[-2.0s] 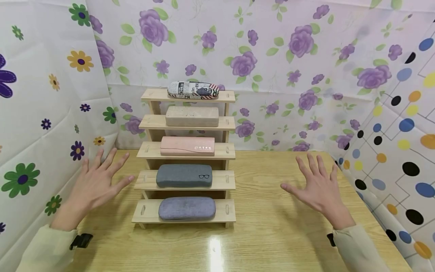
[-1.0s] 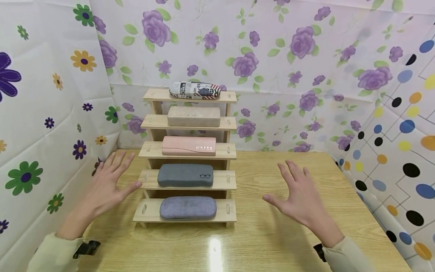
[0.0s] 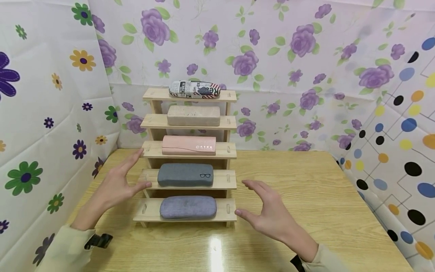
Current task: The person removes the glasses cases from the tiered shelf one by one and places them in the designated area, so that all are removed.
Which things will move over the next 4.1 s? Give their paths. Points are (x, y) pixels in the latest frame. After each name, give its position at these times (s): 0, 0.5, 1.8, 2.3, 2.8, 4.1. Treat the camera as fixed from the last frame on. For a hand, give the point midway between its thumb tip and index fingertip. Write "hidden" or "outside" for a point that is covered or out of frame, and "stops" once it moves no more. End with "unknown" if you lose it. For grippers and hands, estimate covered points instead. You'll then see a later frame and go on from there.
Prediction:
right hand: (235, 195) (218, 205) (205, 205) stops

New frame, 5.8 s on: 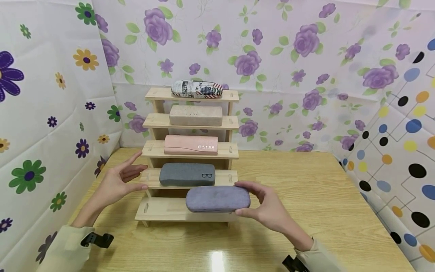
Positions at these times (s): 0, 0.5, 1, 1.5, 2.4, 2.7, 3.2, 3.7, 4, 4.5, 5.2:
purple glasses case: (218, 199) (236, 186) (257, 171) (273, 164) (278, 158) (277, 156) (272, 157) (270, 159) (269, 162) stops
right hand: (232, 196) (251, 184) (271, 171) (286, 163) (288, 157) (285, 155) (280, 156) (276, 157) (275, 159) (274, 160) (273, 162)

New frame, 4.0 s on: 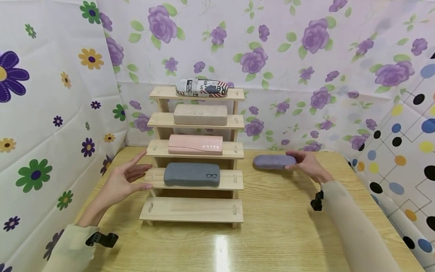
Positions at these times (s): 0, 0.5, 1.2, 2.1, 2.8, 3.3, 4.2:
right hand: (282, 159) (280, 160) (279, 162) (279, 161) (288, 161) (291, 170) (274, 184)

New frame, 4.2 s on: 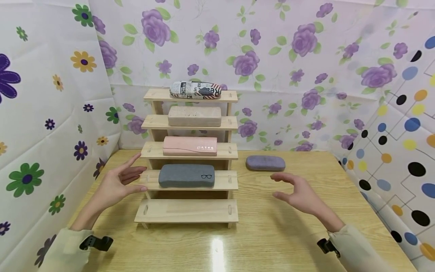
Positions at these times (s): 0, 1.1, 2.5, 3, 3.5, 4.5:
right hand: (267, 183) (233, 180) (202, 173) stops

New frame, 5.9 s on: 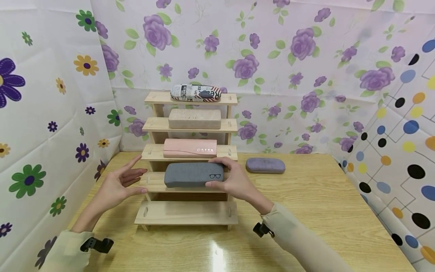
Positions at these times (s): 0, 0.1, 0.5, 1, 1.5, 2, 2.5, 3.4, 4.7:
gray glasses case with glasses logo: (194, 175) (195, 175) (201, 174) (213, 175) (230, 174) (248, 173) (263, 171) (283, 171) (275, 180)
right hand: (205, 172) (206, 171) (212, 170) (223, 171) (239, 171) (258, 170) (272, 169) (292, 169) (281, 177)

